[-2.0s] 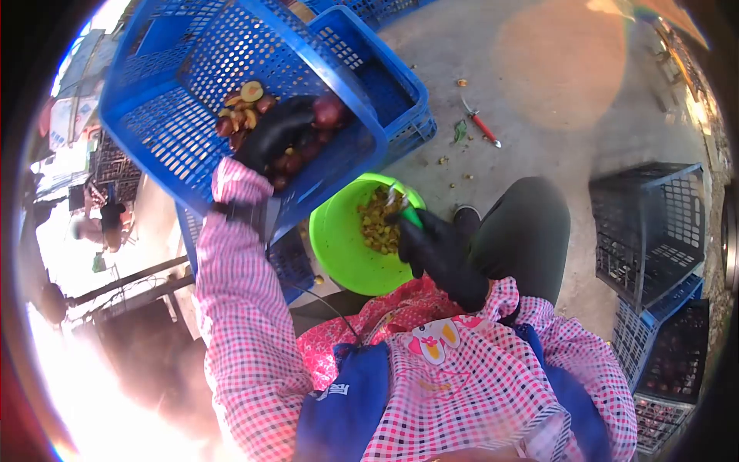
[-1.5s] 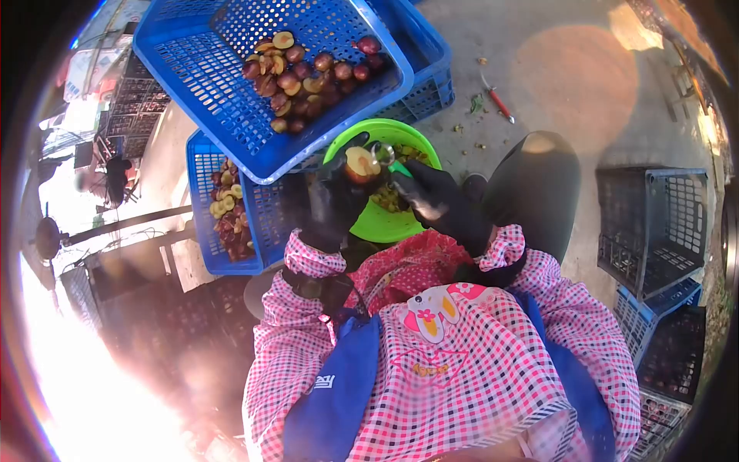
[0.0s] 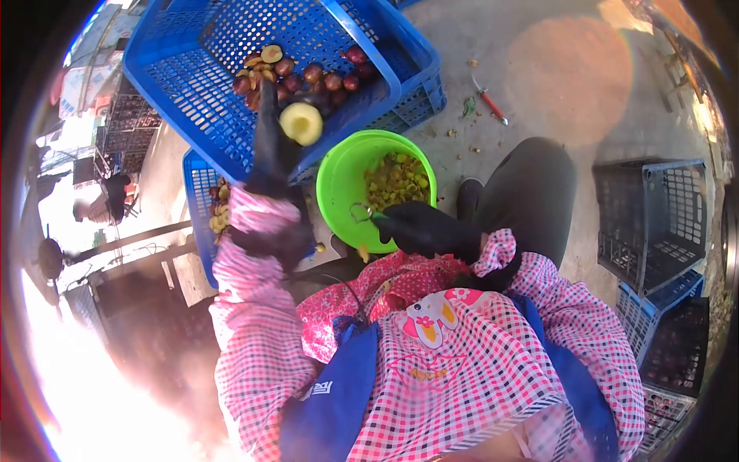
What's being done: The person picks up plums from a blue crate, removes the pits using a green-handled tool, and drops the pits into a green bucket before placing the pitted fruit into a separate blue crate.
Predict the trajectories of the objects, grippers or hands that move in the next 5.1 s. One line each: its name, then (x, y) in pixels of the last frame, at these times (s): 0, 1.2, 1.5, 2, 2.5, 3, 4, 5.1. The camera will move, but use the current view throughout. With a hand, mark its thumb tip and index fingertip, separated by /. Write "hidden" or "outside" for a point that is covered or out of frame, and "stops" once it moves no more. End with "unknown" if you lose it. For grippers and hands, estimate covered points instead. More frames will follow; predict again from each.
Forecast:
green-handled pitting tool: (373, 215) (383, 180) (381, 191) (383, 192) (382, 197) (385, 220) (395, 169) (379, 190)
red plum half: (300, 122) (342, 207) (345, 229) (360, 224) (361, 225) (354, 215) hidden hidden
red plum half: hidden (342, 167) (351, 189) (362, 183) (369, 187) (351, 173) hidden hidden
red plum half: hidden hidden hidden hidden hidden hidden (348, 57) (363, 183)
left hand: (276, 89)/(307, 85) (309, 155)/(347, 153) (320, 175)/(364, 176) (333, 167)/(363, 167) (343, 161)/(375, 172) (321, 167)/(343, 164) (342, 57)/(350, 58) (336, 162)/(366, 161)
right hand: (382, 218)/(387, 241) (381, 198)/(387, 187) (380, 208)/(392, 201) (380, 208)/(395, 205) (379, 215)/(389, 215) (391, 210)/(389, 247) (390, 179)/(389, 186) (378, 206)/(387, 199)

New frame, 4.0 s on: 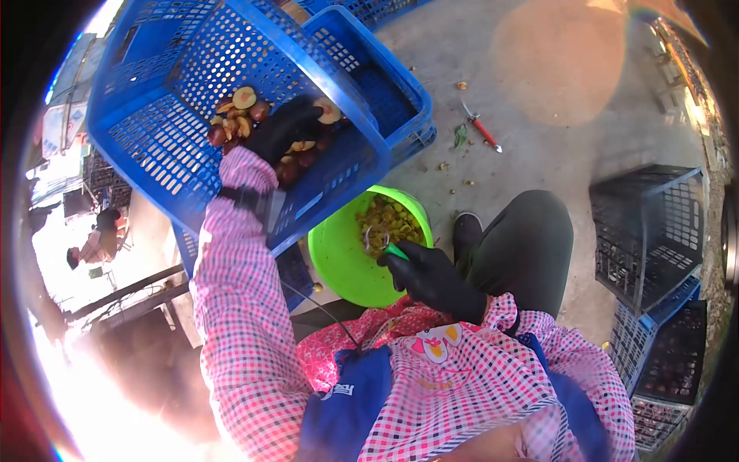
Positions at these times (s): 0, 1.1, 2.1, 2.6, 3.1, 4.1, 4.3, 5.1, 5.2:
green-handled pitting tool: (390, 247) (376, 270) (386, 309) (369, 282) (384, 252) (383, 287) (385, 291) (379, 276) (378, 271)
red plum half: (327, 110) (358, 265) (364, 278) hidden hidden (374, 311) (372, 313) hidden hidden
red plum half: hidden (301, 152) (301, 152) (301, 152) (300, 134) (365, 271) (369, 271) (195, 304) hidden
left hand: (320, 113)/(329, 108) (328, 250)/(359, 240) (330, 276)/(363, 247) (269, 147)/(279, 147) (301, 144)/(300, 134) (335, 266)/(367, 260) (340, 263)/(370, 262) (189, 304)/(184, 300) (172, 326)/(161, 317)
right hand: (386, 263)/(386, 262) (376, 288)/(384, 275) (390, 294)/(396, 331) (372, 299)/(381, 300) (380, 270)/(383, 263) (385, 303)/(388, 284) (386, 304)/(386, 298) (381, 288)/(385, 303) (379, 286)/(384, 298)

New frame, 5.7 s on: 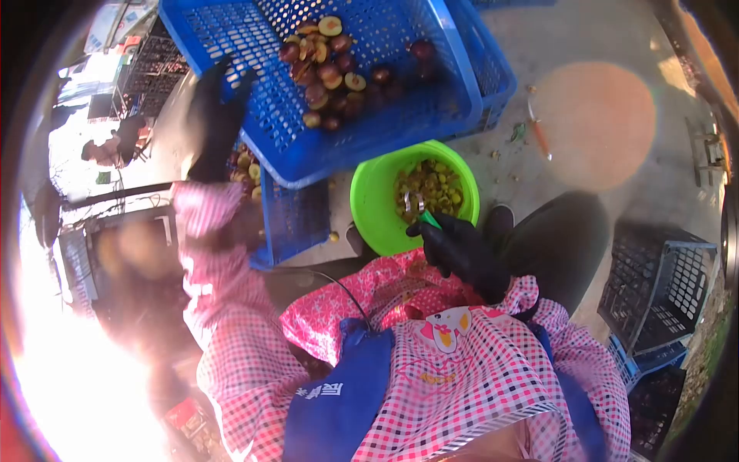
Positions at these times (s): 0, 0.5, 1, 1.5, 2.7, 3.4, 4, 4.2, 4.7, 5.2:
green-handled pitting tool: (424, 215) (437, 203) (439, 209) (439, 219) (453, 239) (452, 195) (442, 214) (443, 216) (444, 222) (448, 244)
red plum half: hidden hidden (421, 198) (423, 206) (432, 176) (424, 206) (417, 230) (414, 230) (426, 241) hidden
red plum half: hidden hidden hidden hidden hidden (390, 61) (421, 195) (419, 195) (431, 206) (435, 206)
left hand: (248, 76)/(227, 63) (341, 52)/(335, 45) (402, 179)/(429, 187) (410, 194)/(434, 187) (395, 143)/(435, 151) (394, 75)/(396, 68) (401, 191)/(427, 182) (399, 190)/(423, 184) (413, 179)/(438, 191) (417, 187)/(437, 186)
right hand: (423, 226)/(417, 236) (440, 206)/(426, 210) (438, 227)/(445, 214) (441, 236)/(447, 226) (466, 237)/(456, 274) (449, 206)/(447, 202) (436, 243)/(443, 222) (443, 238)/(448, 221) (443, 245)/(437, 234) (460, 233)/(448, 272)

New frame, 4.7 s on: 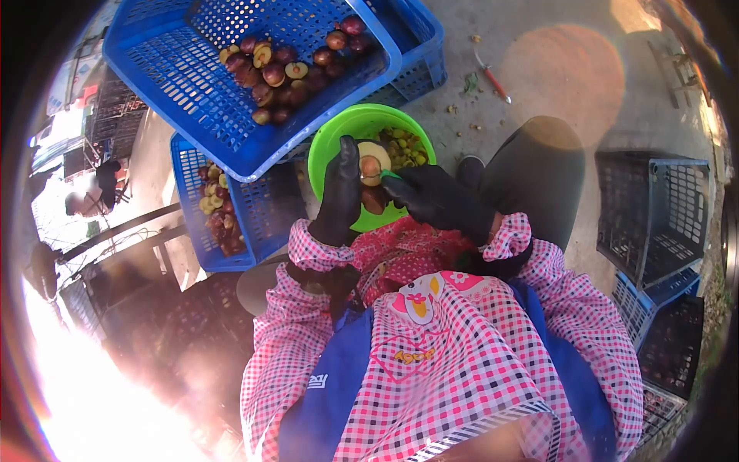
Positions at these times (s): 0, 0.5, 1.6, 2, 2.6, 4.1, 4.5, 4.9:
green-handled pitting tool: (386, 174) (386, 192) (379, 165) (375, 159) (379, 170) (365, 188) (378, 169) (384, 142)
red plum half: hidden hidden hidden (333, 137) (359, 155) (302, 75) (306, 101) (313, 136)
left hand: (343, 139)/(377, 147) (342, 142)/(372, 141) (277, 41)/(286, 43) (318, 125)/(342, 122) (321, 132)/(367, 137) (298, 66)/(309, 53) (317, 65)/(320, 55) (294, 86)/(334, 93)
right hand: (390, 197)/(382, 188) (397, 177)/(395, 221) (374, 173)/(378, 174) (377, 174)/(381, 171) (373, 187)/(381, 194) (370, 201)/(382, 210) (379, 179)/(385, 184) (384, 158)/(390, 145)

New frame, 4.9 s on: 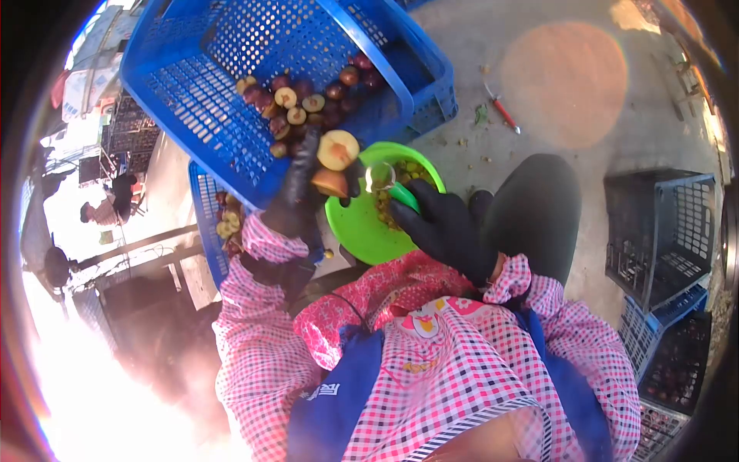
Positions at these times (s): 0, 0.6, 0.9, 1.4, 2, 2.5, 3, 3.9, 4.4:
green-handled pitting tool: (396, 191) (391, 217) (391, 212) (392, 210) (398, 235) (376, 237) (391, 208) (383, 220) (384, 235)
red plum half: (330, 184) (366, 229) (369, 227) (374, 227) hidden hidden hidden hidden hidden
red plum half: (337, 149) (364, 198) (368, 195) (373, 197) (379, 203) hidden hidden hidden hidden
red plum half: (285, 97) (285, 97) (285, 97) (285, 97) (285, 97) (285, 97) (297, 91) (364, 208) (371, 189)
left hand: (311, 135)/(349, 140) (338, 188)/(375, 181) (335, 181)/(371, 177) (346, 189)/(376, 179) (348, 206)/(391, 183) (236, 140)/(218, 127) (299, 94)/(294, 82) (367, 201)/(354, 171) (316, 147)/(370, 157)
right hand: (396, 208)/(402, 192) (389, 239)/(397, 226) (393, 232)/(401, 221) (393, 228)/(399, 228) (405, 227)/(407, 269) (379, 253)/(387, 252) (387, 219)/(391, 215) (377, 240)/(383, 227) (396, 237)/(398, 272)

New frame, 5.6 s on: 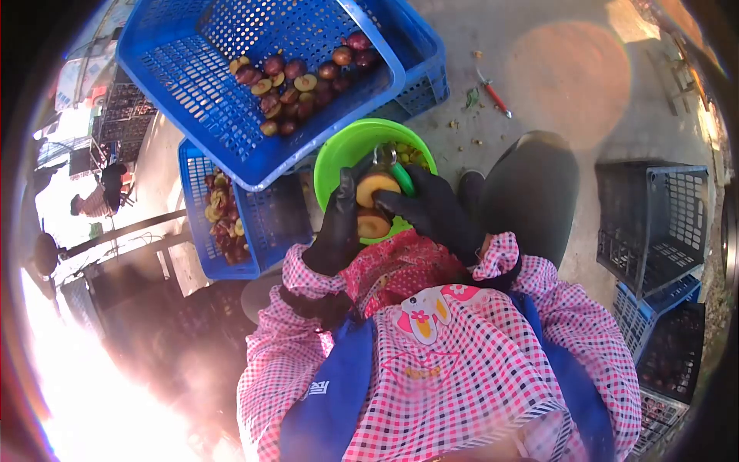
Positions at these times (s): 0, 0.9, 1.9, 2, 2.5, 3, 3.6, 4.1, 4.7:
green-handled pitting tool: (397, 171) (386, 196) (375, 196) (377, 185) (388, 165) (393, 170) (378, 195) (378, 197) (373, 201)
left hand: (342, 169)/(380, 161) (347, 169)/(374, 171) (197, 171)/(184, 172) (228, 103)/(220, 99) (305, 91)/(306, 74) (385, 217)/(373, 173) (315, 166)/(360, 163) (320, 153)/(374, 168) (286, 68)/(284, 66)
right hand: (381, 201)/(386, 180) (381, 216)/(388, 207) (386, 197)/(385, 224) (380, 193)/(381, 218) (383, 174)/(382, 191) (384, 195)/(385, 172) (379, 214)/(389, 202) (377, 219)/(385, 217) (373, 210)/(381, 213)

